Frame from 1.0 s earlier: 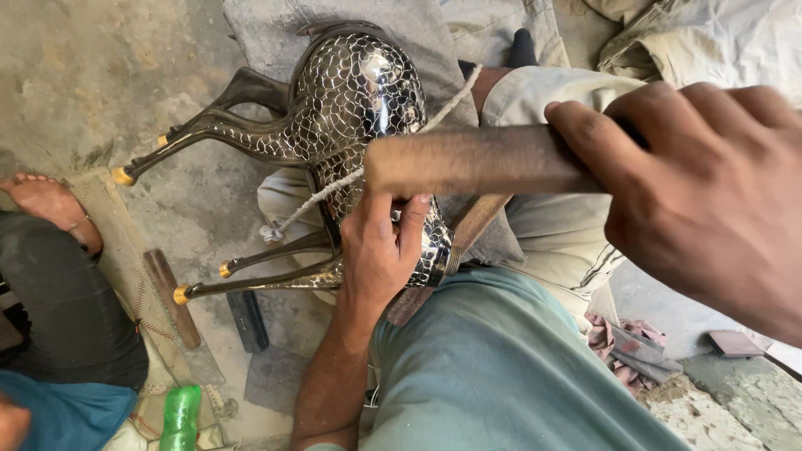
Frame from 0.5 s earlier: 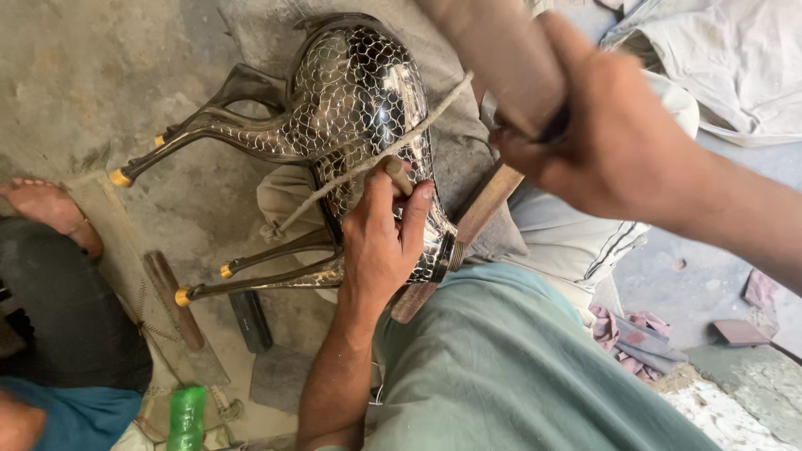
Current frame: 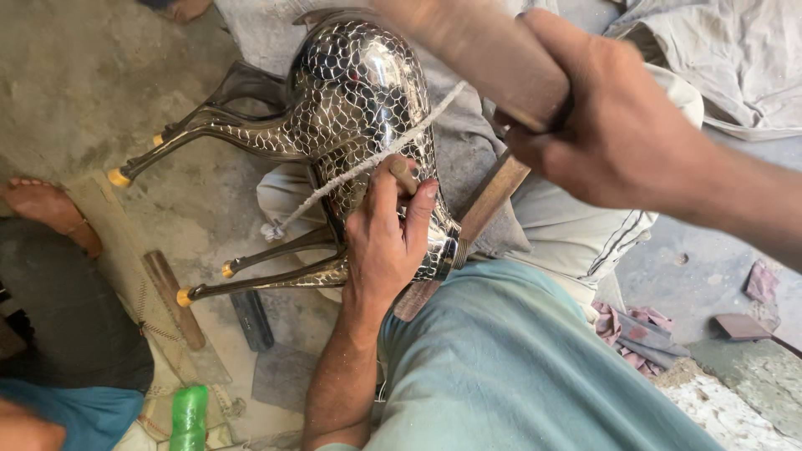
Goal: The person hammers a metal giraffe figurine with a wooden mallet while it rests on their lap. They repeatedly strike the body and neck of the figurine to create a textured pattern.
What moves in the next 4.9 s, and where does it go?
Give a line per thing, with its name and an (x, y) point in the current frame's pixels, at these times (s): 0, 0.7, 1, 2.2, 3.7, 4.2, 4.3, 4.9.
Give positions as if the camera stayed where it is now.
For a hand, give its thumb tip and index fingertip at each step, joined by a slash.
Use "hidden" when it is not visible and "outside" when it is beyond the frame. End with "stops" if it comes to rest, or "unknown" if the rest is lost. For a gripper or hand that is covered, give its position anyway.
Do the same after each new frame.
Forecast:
wooden mallet stick: (520, 78) (485, 76) (522, 108) (516, 113) (527, 120) (546, 135) (535, 126) (551, 134)
small metal punch: (403, 175) (405, 178) (405, 180) (404, 188) (402, 181) (392, 186) (390, 189) (407, 195)
left hand: (430, 186)/(408, 163) (431, 189)/(412, 172) (429, 185)/(411, 161) (429, 189)/(414, 180) (427, 193)/(411, 176) (423, 191)/(407, 184) (417, 194)/(395, 172) (428, 200)/(413, 195)
right hand: (512, 131)/(524, 79) (511, 116)/(520, 68) (530, 94)/(531, 81) (527, 108)/(536, 87) (568, 133)/(554, 103) (578, 151)/(566, 109) (557, 148)/(558, 98) (575, 136)/(543, 99)

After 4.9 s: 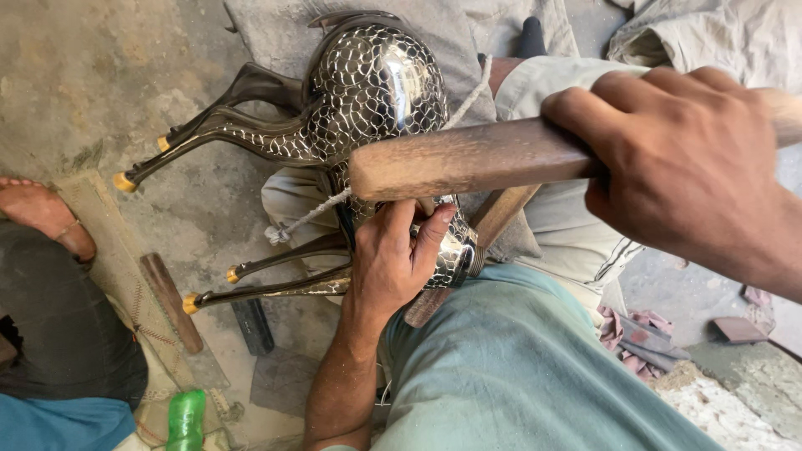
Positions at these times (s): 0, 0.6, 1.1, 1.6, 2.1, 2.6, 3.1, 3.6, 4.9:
wooden mallet stick: (576, 145) (566, 76) (565, 87) (554, 115) (564, 111) (555, 114) (576, 111) (533, 106) (512, 104)
small metal punch: (426, 205) (427, 184) (427, 182) (430, 191) (431, 191) (429, 182) (401, 185) (413, 193) (408, 189)
left hand: (449, 211)/(432, 205) (448, 202)/(434, 179) (446, 202)/(430, 172) (448, 200)/(433, 174) (451, 204)/(438, 176) (446, 202)/(434, 175) (427, 198)/(407, 171) (434, 199)/(420, 177) (430, 190)/(416, 175)
right hand: (600, 148)/(570, 110) (542, 158)/(548, 114) (561, 140)/(541, 87) (584, 122)/(555, 87) (593, 102)/(567, 77) (592, 131)/(566, 80) (606, 109)/(597, 77) (562, 111)/(536, 71) (555, 114)/(538, 56)

